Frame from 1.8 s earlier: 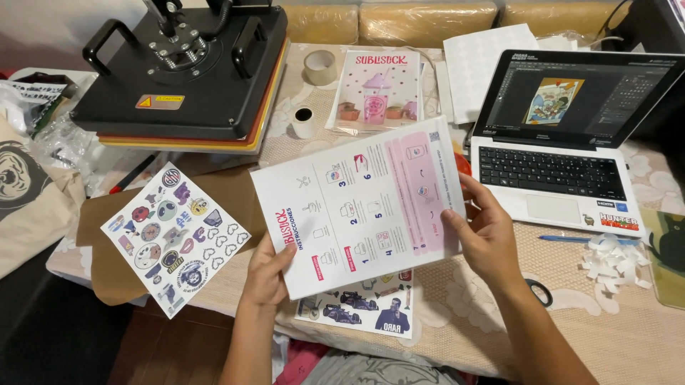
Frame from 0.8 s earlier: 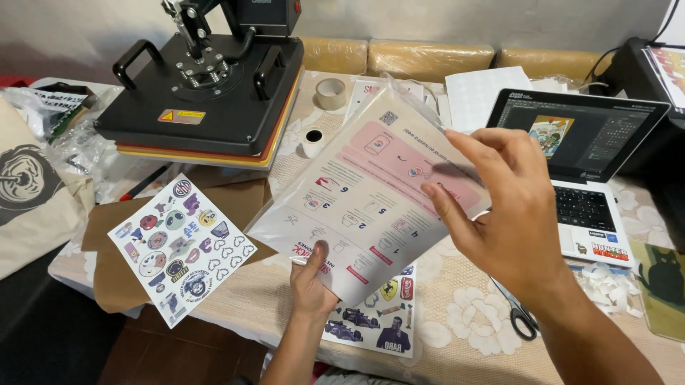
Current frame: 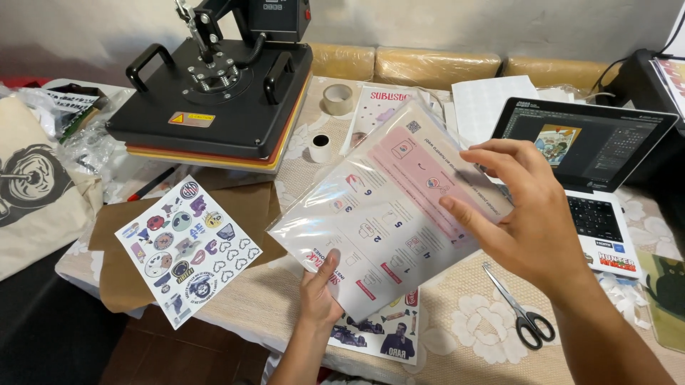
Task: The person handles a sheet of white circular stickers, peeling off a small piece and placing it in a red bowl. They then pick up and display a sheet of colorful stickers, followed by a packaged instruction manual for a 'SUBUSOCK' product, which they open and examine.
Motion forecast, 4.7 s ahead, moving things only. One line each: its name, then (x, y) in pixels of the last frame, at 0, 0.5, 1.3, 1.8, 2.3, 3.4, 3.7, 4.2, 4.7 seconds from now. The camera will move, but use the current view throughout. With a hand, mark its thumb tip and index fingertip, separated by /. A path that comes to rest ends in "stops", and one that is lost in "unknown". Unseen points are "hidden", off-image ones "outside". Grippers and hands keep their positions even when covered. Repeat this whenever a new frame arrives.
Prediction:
blue Sublistick pack in clear plastic sleeve: (387, 209) (390, 217) (402, 226) (402, 232) (405, 234) (380, 275) (366, 258) (358, 233) (358, 215)
left hand: (333, 254)/(336, 231) (332, 264)/(335, 272) (329, 270)/(318, 294) (318, 272)/(324, 252) (317, 275)/(318, 240) (275, 218)/(273, 220) (270, 244)/(290, 214) (291, 266)/(312, 221) (308, 262)/(320, 265)
right hand: (449, 202)/(464, 158) (486, 188)/(480, 176) (505, 186)/(506, 159) (503, 199)/(507, 167) (508, 208)/(516, 172) (528, 322)/(533, 295) (452, 347)/(449, 325) (458, 295)/(464, 272) (454, 288)/(464, 264)

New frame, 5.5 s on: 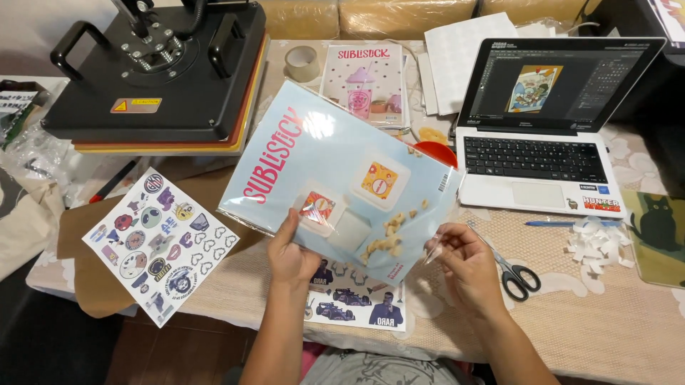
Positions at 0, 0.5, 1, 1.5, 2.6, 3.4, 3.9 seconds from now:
blue Sublistick pack in clear plastic sleeve: (340, 184) (357, 220) (342, 201) (323, 156) (335, 150) (320, 165) (324, 154)
left hand: (292, 210)/(314, 192) (304, 187)/(317, 181) (271, 182)/(326, 167) (288, 162)/(259, 151) (308, 170)/(280, 149) (326, 178)/(274, 151) (328, 166)/(266, 141)
right hand: (432, 249)/(439, 230) (411, 291)/(413, 264) (409, 210)/(395, 211) (334, 111)/(326, 110) (326, 103)/(320, 103) (337, 143)/(336, 141) (332, 113)/(336, 108)

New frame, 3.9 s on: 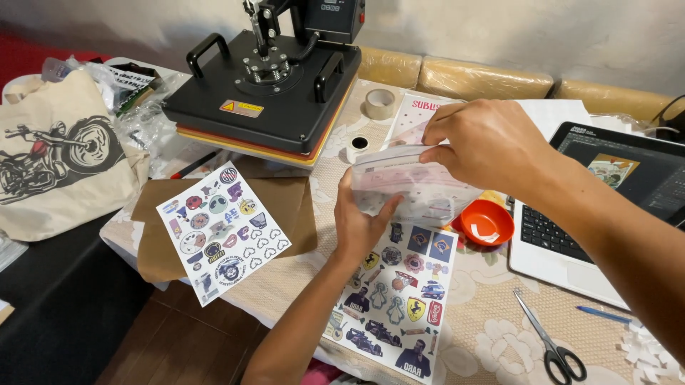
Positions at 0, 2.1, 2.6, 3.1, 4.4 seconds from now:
blue Sublistick pack in clear plastic sleeve: (409, 187) (491, 86) (437, 134) (443, 137) (443, 137)
blank glossy white sheet: hidden hidden hidden (549, 261) (333, 247)
left hand: (402, 198)/(354, 163) (463, 66)/(478, 61) (392, 139)/(411, 136) (409, 181)/(409, 188) (302, 232)/(293, 222)

